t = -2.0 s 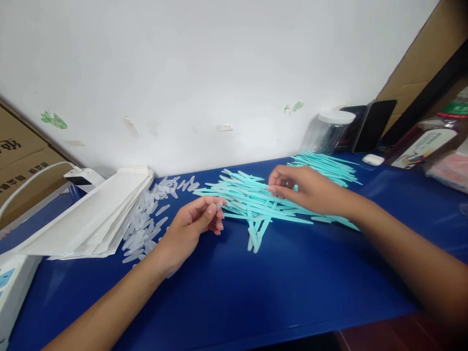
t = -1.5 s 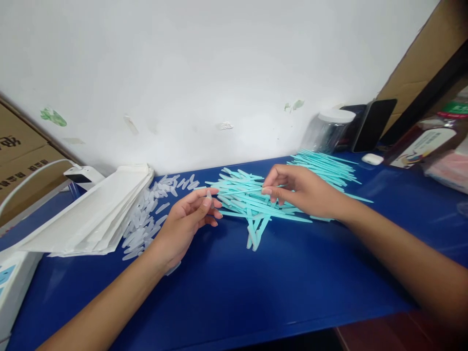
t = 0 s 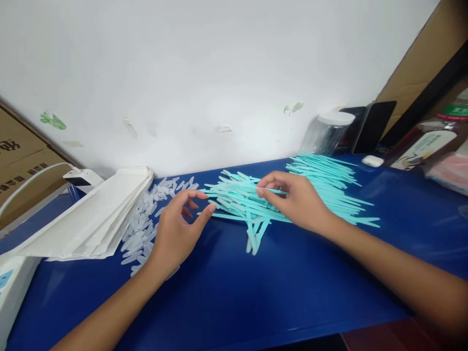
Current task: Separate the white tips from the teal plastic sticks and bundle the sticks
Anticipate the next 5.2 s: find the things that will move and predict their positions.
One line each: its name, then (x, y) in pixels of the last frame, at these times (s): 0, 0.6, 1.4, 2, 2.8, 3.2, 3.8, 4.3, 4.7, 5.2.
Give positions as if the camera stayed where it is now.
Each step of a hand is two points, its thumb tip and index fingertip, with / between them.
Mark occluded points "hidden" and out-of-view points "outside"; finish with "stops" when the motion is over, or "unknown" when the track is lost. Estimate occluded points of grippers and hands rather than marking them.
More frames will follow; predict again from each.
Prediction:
bunch of teal plastic sticks: hidden hidden hidden hidden (318, 160) (295, 158) (268, 170) (251, 194) (249, 199) (251, 202)
handful of translucent white tips: hidden hidden hidden (164, 197) (170, 197) (169, 196) (158, 191) (199, 226) (198, 229) (196, 219)
left hand: (214, 204)/(205, 200) (179, 222)/(174, 215) (190, 210)/(189, 210) (188, 198)/(180, 186) (181, 193)/(175, 199) (179, 190)/(174, 198) (166, 178)/(172, 190) (213, 211)/(215, 229) (214, 215)/(216, 234) (196, 214)/(196, 217)
right hand: (255, 189)/(258, 191) (270, 179)/(268, 183) (278, 170)/(278, 175) (306, 180)/(306, 159) (319, 160)/(318, 160) (287, 159)/(294, 166) (266, 174)/(268, 181) (256, 201)/(258, 204) (257, 204)/(259, 210) (260, 210)/(257, 208)

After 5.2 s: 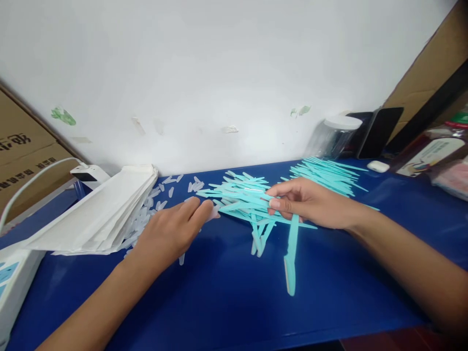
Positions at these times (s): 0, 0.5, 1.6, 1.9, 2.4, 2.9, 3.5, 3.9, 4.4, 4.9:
bunch of teal plastic sticks: (259, 203) (260, 210) (257, 221) (255, 219) (256, 203) (249, 215) (252, 214) (247, 222) (245, 219) (247, 215)
handful of translucent white tips: (203, 217) hidden hidden hidden (191, 207) (177, 200) (189, 203) (189, 206) (189, 205) (193, 209)
left hand: (203, 212)/(202, 216) (207, 219)/(211, 222) (208, 230)/(223, 234) (206, 232)/(225, 231) (197, 187)/(201, 202) (173, 178)/(182, 192) (186, 181)/(195, 195) (185, 182)/(195, 196) (186, 185)/(197, 196) (192, 188)/(199, 198)
right hand: (269, 211)/(264, 209) (269, 221)/(270, 223) (258, 229)/(261, 231) (256, 227)/(258, 232) (262, 208)/(268, 215) (256, 221)/(263, 229) (259, 222)/(265, 230) (251, 230)/(255, 239) (248, 226)/(257, 237) (255, 220)/(256, 230)

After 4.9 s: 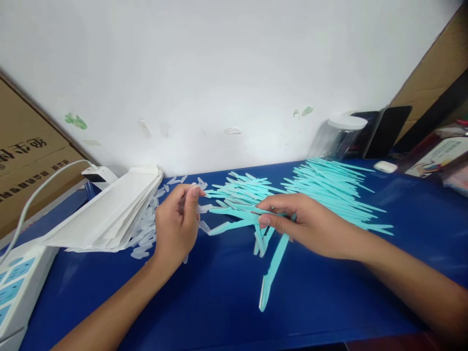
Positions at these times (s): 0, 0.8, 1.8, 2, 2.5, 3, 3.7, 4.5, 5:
bunch of teal plastic sticks: (250, 215) (251, 221) (254, 223) (255, 221) (256, 218) (257, 214) (277, 190) stops
handful of translucent white tips: (197, 209) (208, 217) (199, 214) (197, 212) (196, 206) (207, 214) (201, 210) (212, 215) (212, 214)
left hand: (196, 188)/(202, 198) (216, 200)/(217, 209) (198, 184)/(205, 200) (198, 184)/(203, 198) (200, 184)/(207, 198) (218, 196)/(222, 208) (207, 191)/(212, 203) (221, 200)/(223, 218) (220, 199)/(222, 217)
right hand: (258, 220)/(259, 230) (256, 228)/(261, 240) (262, 231)/(260, 236) (263, 229)/(261, 233) (262, 223)/(262, 231) (265, 220)/(262, 223) (268, 190)/(265, 184) (265, 191)/(265, 188) (268, 193)/(266, 189)

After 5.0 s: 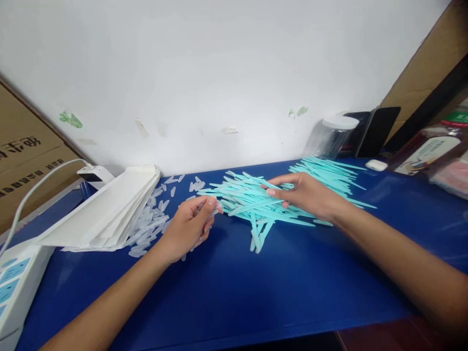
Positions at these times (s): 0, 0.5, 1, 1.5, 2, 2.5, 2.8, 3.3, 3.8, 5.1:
bunch of teal plastic sticks: (273, 188) (274, 184) (271, 191) (275, 175) (263, 199) (256, 201) (253, 205) (250, 212) (248, 213) (246, 224)
right hand: (263, 192)/(262, 188) (265, 190)/(262, 184) (264, 192)/(267, 198) (271, 174)/(266, 190) (256, 204)/(276, 219) (254, 204)/(255, 210) (256, 205)/(252, 205) (251, 215)/(248, 216) (248, 216)/(245, 217) (248, 230)/(236, 231)

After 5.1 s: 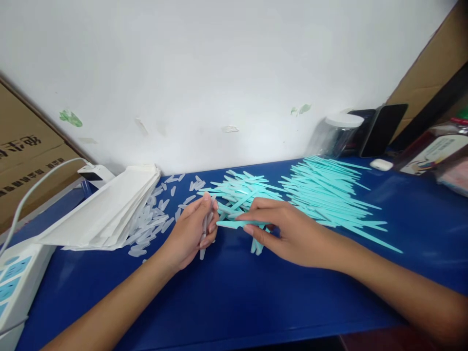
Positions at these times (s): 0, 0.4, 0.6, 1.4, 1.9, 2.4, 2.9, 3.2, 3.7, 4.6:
bunch of teal plastic sticks: (246, 224) (241, 236) (242, 233) (238, 231) (240, 224) (239, 230) hidden hidden hidden hidden
handful of translucent white tips: (208, 220) (211, 223) (213, 223) (209, 220) (215, 217) (202, 213) (190, 210) (182, 206) (198, 202) hidden
left hand: (216, 190)/(218, 211) (217, 192)/(218, 212) (219, 195)/(219, 215) (208, 191)/(209, 210) (214, 201)/(215, 215) (226, 208)/(224, 222) (195, 183)/(199, 199) (189, 176)/(191, 193) (205, 207)/(199, 213) (209, 220)/(202, 222)
right hand: (248, 230)/(236, 231) (245, 242)/(234, 244) (246, 237)/(231, 236) (242, 233)/(246, 253) (244, 227)/(241, 235) (238, 234)/(237, 235) (258, 195)/(251, 191) (252, 203)/(248, 209) (303, 166)/(302, 169) (307, 193)/(316, 193)

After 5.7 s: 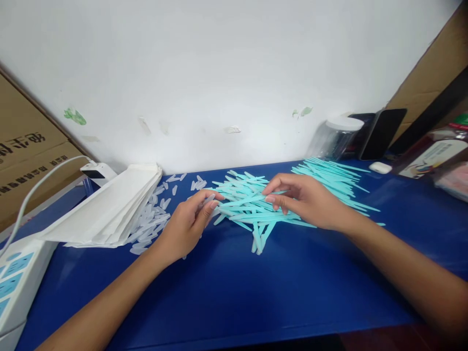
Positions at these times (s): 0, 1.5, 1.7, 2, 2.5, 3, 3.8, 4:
handful of translucent white tips: (208, 205) (195, 200) (199, 207) (203, 211) (213, 210) (214, 212) (210, 206) (212, 207)
teal plastic stick: (250, 200) (260, 190) (255, 187) hidden hidden hidden hidden hidden
left hand: (217, 202)/(221, 203) (206, 191)/(208, 202) (217, 196)/(216, 210) (220, 198)/(221, 220) (229, 207)/(232, 216) (233, 216)/(224, 225) (226, 204)/(230, 206) (228, 206)/(230, 209)
right hand: (264, 199)/(266, 199) (263, 192)/(267, 192) (271, 179)/(272, 182) (306, 165)/(308, 170) (308, 188)/(311, 190) (304, 186)/(308, 187) (304, 185)/(310, 187) (309, 192)/(313, 195)

